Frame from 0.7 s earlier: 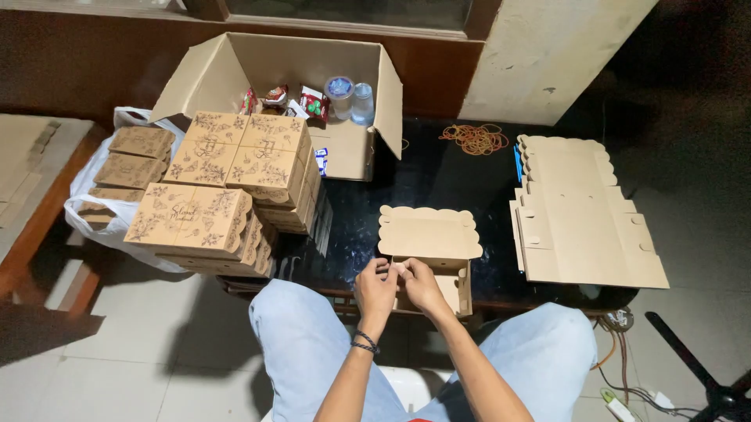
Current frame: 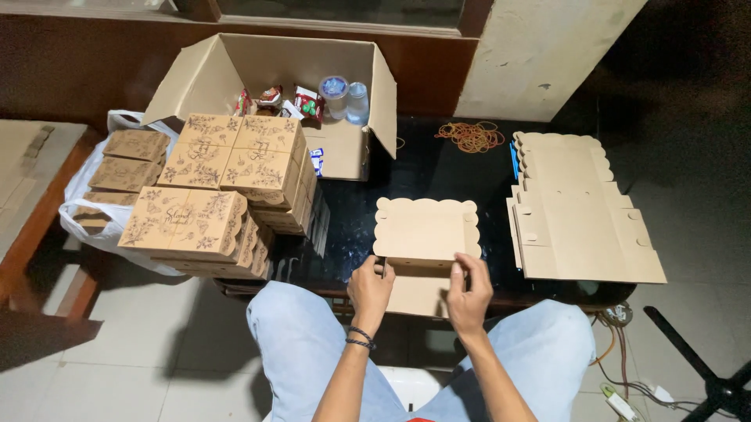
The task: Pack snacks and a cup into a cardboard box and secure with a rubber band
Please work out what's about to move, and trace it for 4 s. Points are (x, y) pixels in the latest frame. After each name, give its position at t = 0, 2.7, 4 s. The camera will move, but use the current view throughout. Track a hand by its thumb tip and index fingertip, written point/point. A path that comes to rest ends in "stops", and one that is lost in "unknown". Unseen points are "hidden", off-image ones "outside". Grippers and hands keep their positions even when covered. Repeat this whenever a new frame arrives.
small kraft box with scalloped lid: (425, 260) (432, 376) (450, 265)
left hand: (387, 267)/(384, 262) (447, 410)/(445, 393) (422, 323)/(454, 302)
right hand: (459, 264)/(456, 254) (501, 305)/(493, 299) (475, 261)/(476, 251)

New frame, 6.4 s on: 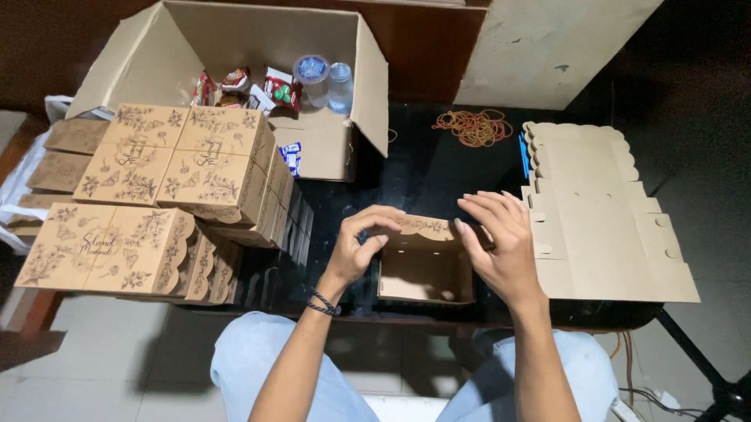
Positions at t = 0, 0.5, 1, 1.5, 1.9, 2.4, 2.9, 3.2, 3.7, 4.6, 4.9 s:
small kraft box with scalloped lid: (426, 258) (427, 265) (428, 263) (425, 261) (428, 262) (432, 257) (437, 267) (445, 267) (459, 246) (463, 242) (464, 242)
left hand: (389, 233)/(402, 229) (407, 236)/(410, 232) (404, 234)/(406, 233) (391, 226)/(393, 224) (392, 225)/(392, 222) (375, 221)/(380, 215) (399, 258)/(398, 244) (401, 257)/(408, 251) (404, 235)/(410, 232) (413, 239)/(413, 231) (414, 241)/(416, 233)
right hand: (456, 223)/(457, 203) (420, 243)/(419, 238) (444, 237)/(442, 238) (475, 237)/(473, 238) (491, 239)/(490, 239) (511, 214)/(531, 197) (411, 244)/(396, 259) (407, 243)/(411, 247) (421, 243)/(433, 239) (421, 242)/(417, 242) (421, 244)/(419, 243)

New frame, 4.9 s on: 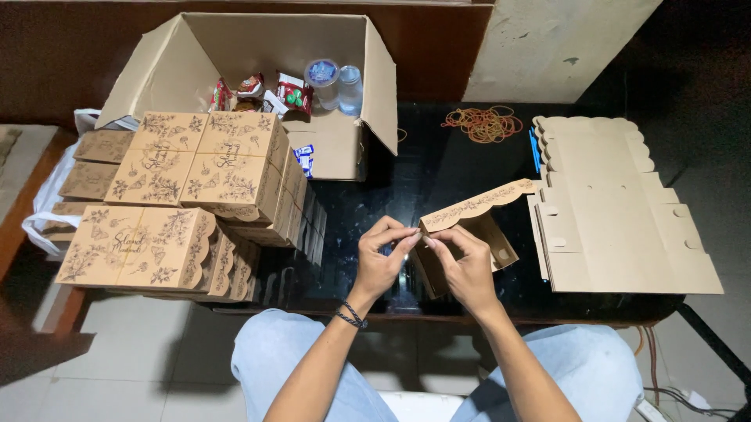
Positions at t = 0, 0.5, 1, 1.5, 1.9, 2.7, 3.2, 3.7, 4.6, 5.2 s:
small kraft box with scalloped lid: (468, 237) (469, 234) (469, 236) (471, 237) (474, 239) (474, 243) (469, 266) (463, 257) (423, 265) (412, 260)
left hand: (419, 236)/(421, 229) (421, 239)/(421, 235) (420, 238)/(420, 233) (422, 247)/(418, 238) (417, 235)/(416, 227) (414, 236)/(419, 223) (414, 232)/(413, 220) (402, 231)/(404, 221) (379, 222)/(380, 208) (350, 215)/(347, 201)
right hand: (427, 239)/(424, 239) (427, 238)/(427, 237) (425, 240)/(426, 239) (422, 243)/(421, 241) (422, 247)/(416, 234) (415, 256)/(420, 227) (419, 254)/(411, 228) (412, 261)/(409, 223) (426, 265)/(422, 244) (464, 236)/(462, 231)

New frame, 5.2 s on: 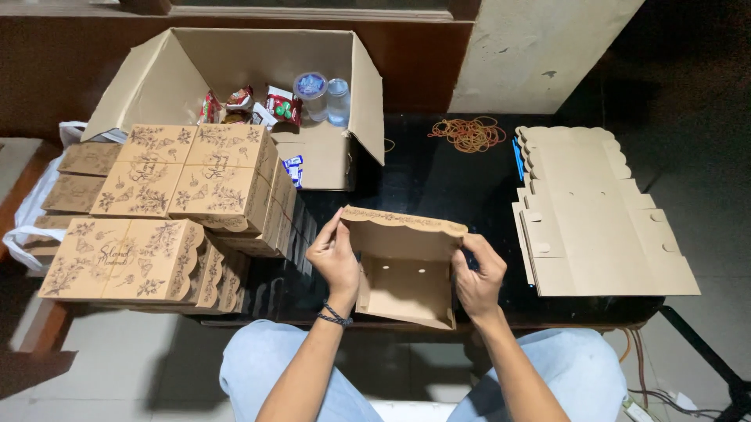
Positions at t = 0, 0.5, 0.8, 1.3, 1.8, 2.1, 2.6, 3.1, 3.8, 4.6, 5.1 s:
small kraft box with scalloped lid: (405, 267) (408, 269) (404, 269) (399, 270) (390, 263) (390, 262) (390, 257) (389, 256) stops
left hand: (344, 223)/(341, 209) (439, 288)/(413, 277) (450, 291)/(446, 257) (442, 288)/(437, 257) (431, 271)/(423, 261) (419, 259)/(402, 258) (428, 255)/(420, 254) (428, 257)/(429, 259) stops
right hand: (455, 243)/(453, 238) (450, 260)/(452, 269) (445, 281)/(448, 272) (449, 252)/(444, 247) (438, 256)/(433, 251) stops

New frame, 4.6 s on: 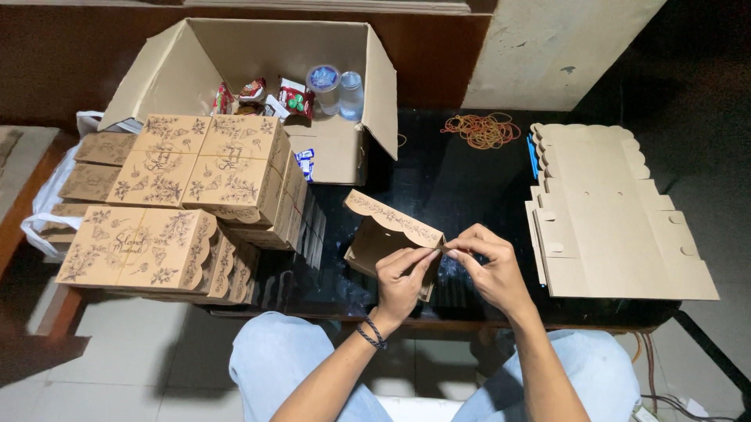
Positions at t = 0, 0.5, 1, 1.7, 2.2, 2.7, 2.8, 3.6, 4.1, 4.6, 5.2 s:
small kraft box with scalloped lid: (394, 246) (392, 247) (392, 247) (390, 243) (393, 241) (394, 247) (395, 248) (436, 244) (430, 252) (436, 246) (436, 245)
left hand: (437, 251)/(440, 253) (437, 253)/(439, 253) (438, 254)/(437, 253) (434, 256)/(436, 252) (434, 255)/(440, 254) (438, 255)/(446, 250) (443, 258)/(444, 240) (399, 243)/(403, 231) (392, 256)/(395, 230) (374, 234)/(375, 212) (302, 130)/(280, 119)
right hand: (448, 250)/(442, 247) (447, 249)/(441, 245) (447, 250)/(438, 247) (447, 256)/(439, 255) (438, 263)/(439, 254) (439, 254)/(442, 233) (449, 247)/(446, 230) (464, 243)/(470, 233) (467, 259)/(459, 237) (473, 251)/(469, 230) (464, 250)/(468, 229)

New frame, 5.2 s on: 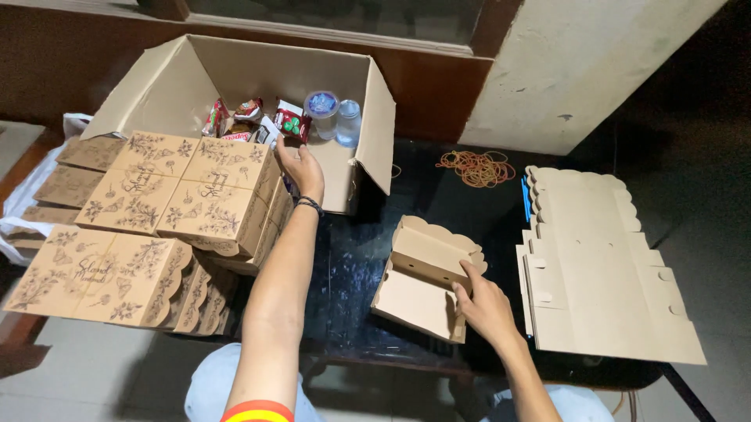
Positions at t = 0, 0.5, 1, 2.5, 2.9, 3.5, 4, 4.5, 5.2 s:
small kraft box with scalloped lid: (428, 278) (430, 274) (430, 271) (443, 282) (442, 281) (440, 278) (437, 275) (442, 273) (445, 272)
green cake in clear wrapper: hidden hidden (280, 107) (429, 299) (432, 302) (419, 293) (410, 290) (416, 292) (421, 291)
dark red snack packet with green logo: (292, 122) (301, 106) (302, 99) (322, 129) stops
small white snack packet: (268, 131) (270, 113) (266, 116) (297, 142) stops
left hand: (301, 147)/(280, 133) (295, 135)/(255, 124) (308, 115)/(286, 110) (407, 296)/(422, 293) (434, 310)/(437, 299) (454, 337)/(436, 313) (442, 338)/(434, 312) (437, 334)/(429, 308) (359, 206)/(354, 173)
right hand: (457, 286)/(462, 263) (457, 279)/(463, 255) (457, 277)/(464, 252) (476, 287)/(472, 262) (472, 286)/(469, 261) (468, 284)/(469, 259) (478, 289)/(466, 259) (479, 284)/(474, 256) (476, 276)/(480, 255)

